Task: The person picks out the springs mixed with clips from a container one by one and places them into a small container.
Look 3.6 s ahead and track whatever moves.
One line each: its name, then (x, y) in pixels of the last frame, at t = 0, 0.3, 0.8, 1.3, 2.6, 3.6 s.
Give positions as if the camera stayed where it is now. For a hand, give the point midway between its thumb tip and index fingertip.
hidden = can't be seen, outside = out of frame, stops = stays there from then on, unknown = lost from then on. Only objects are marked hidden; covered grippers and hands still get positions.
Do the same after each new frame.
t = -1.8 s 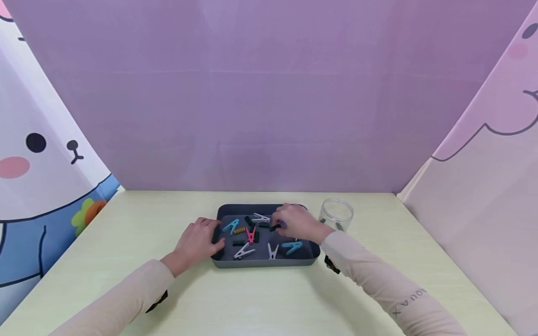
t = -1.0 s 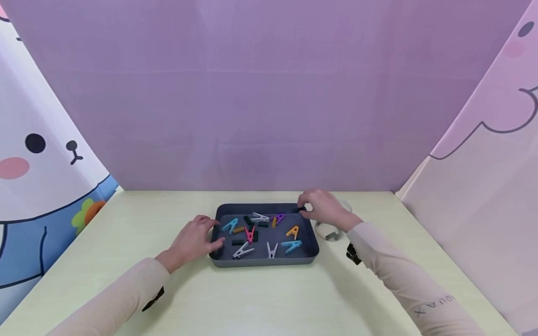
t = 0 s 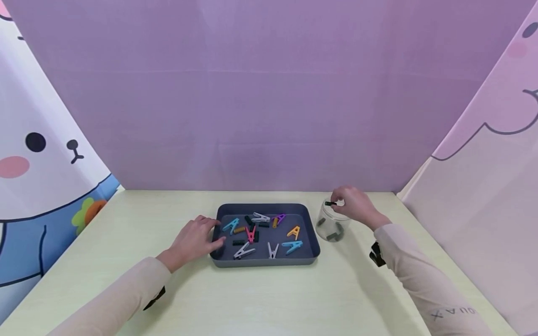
black spring: (330, 203) (330, 207) (330, 222) hidden hidden hidden
right hand: (331, 206) (331, 210) (331, 212) (331, 212) (304, 213) (281, 224)

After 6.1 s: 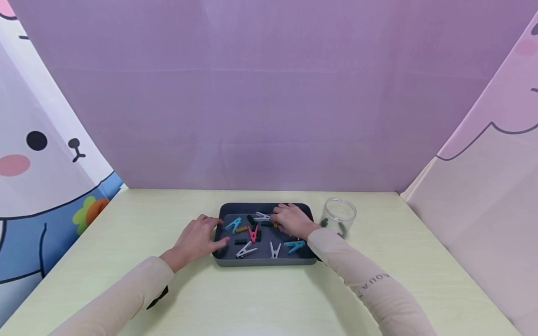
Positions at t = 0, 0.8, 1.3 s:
yellow spring: (276, 224) (276, 219) (278, 213)

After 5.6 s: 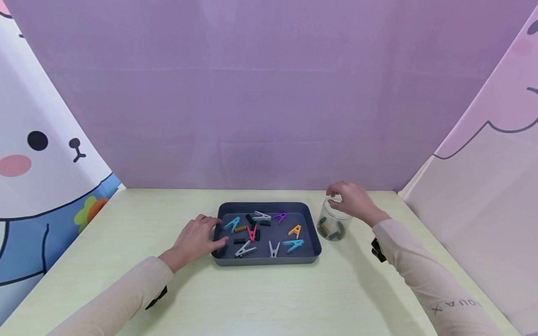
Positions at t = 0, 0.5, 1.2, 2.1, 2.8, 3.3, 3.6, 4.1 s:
right hand: (327, 200) (313, 207) (293, 221) (273, 228) (267, 227) stops

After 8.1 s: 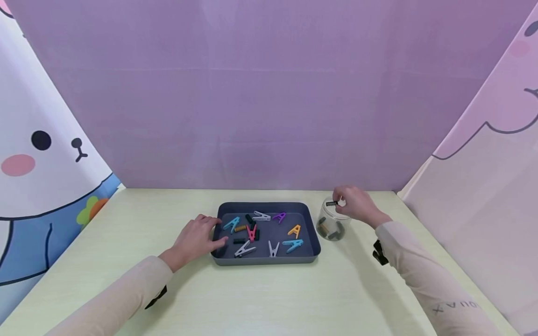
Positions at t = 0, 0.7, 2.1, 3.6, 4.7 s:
right hand: (334, 206) (335, 211) (331, 206) (295, 221) (263, 234)

